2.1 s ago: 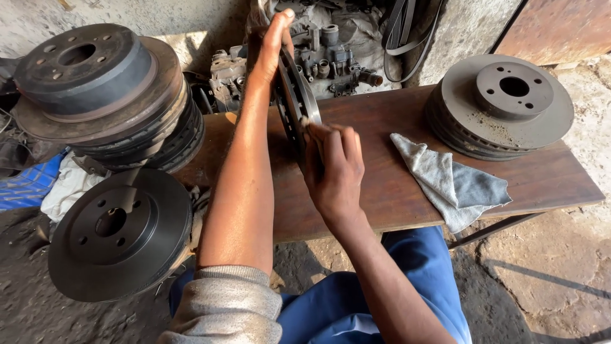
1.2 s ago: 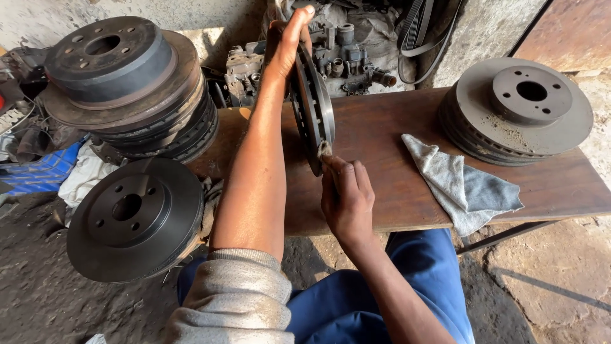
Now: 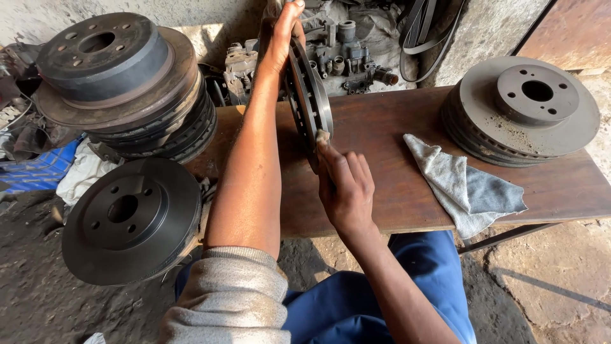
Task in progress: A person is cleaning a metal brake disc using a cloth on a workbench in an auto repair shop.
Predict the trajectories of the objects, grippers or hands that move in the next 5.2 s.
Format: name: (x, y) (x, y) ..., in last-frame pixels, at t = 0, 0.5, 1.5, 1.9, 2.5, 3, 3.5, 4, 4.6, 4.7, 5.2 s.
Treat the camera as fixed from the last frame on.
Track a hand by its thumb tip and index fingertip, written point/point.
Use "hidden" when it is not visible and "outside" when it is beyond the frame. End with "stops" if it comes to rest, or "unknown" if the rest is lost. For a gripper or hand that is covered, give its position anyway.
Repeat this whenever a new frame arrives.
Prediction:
small worn piece of abrasive cloth: (322, 140) (328, 143) (318, 112) (324, 159) (321, 130) (320, 144) (323, 169) (320, 114) (321, 176) stops
left hand: (301, 3)/(303, 48) (301, 4)/(300, 49) outside outside/(313, 24) (292, 0)/outside outside/(299, 42) outside outside outside/(298, 25) outside/(295, 35) outside/(298, 36)
right hand: (322, 156)/(322, 145) (326, 140)/(332, 134) (311, 108)/(315, 100) (326, 169)/(326, 161) (318, 131)/(321, 124) (323, 149)/(321, 138) (325, 180)/(324, 170) (315, 113)/(321, 102) (318, 185)/(319, 177) (317, 187)/(318, 178) (309, 178)/(325, 174)

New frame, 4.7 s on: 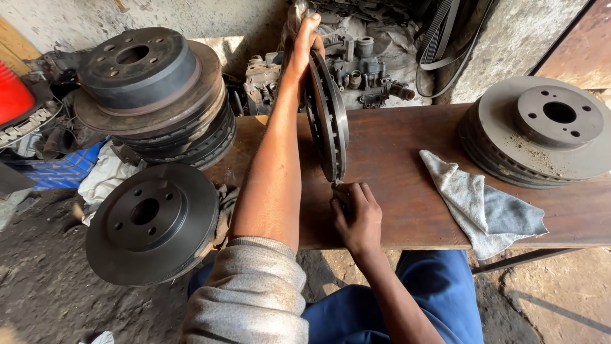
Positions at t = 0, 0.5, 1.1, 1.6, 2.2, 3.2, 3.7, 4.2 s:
vented metal brake disc: (327, 116) (326, 117) (329, 118) (327, 117) (325, 120) (326, 120) (324, 120) (320, 128)
small worn piece of abrasive cloth: (340, 192) (342, 191) (343, 191) (337, 187) hidden (325, 162) (332, 147) (324, 112)
left hand: (317, 17)/(320, 53) (319, 17)/(322, 54) (320, 17)/(325, 58) (312, 22)/(322, 51) (289, 68)/(301, 82) (318, 20)/(323, 64) (321, 17)/(323, 65) (325, 20)/(321, 69)
right hand: (336, 200)/(337, 191) (328, 192)/(344, 188) (330, 189)/(343, 183) (324, 183)/(340, 187) (330, 158)/(352, 166) (334, 164)/(342, 155) (332, 158)/(335, 135) (320, 115)/(328, 100)

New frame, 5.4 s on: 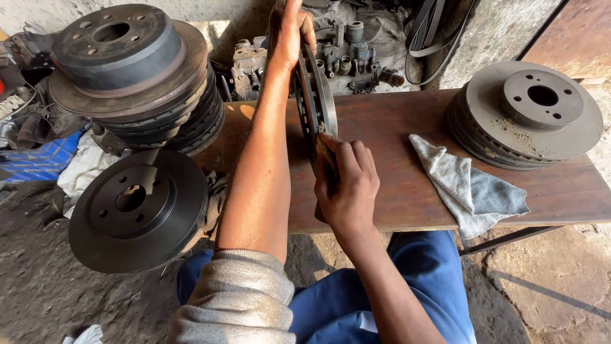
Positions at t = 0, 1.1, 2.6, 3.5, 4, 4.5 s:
small worn piece of abrasive cloth: (323, 141) (325, 147) (328, 160) (326, 137) (329, 162) (331, 158)
left hand: outside/(312, 44) outside/(315, 45) outside/(311, 42) outside/(312, 33) outside/(313, 33) (325, 25)/(320, 75)
right hand: (324, 159)/(325, 138) (324, 148)/(328, 135) (330, 174)/(330, 162) (325, 150)/(328, 142) (328, 171)/(336, 166) (321, 167)/(334, 155)

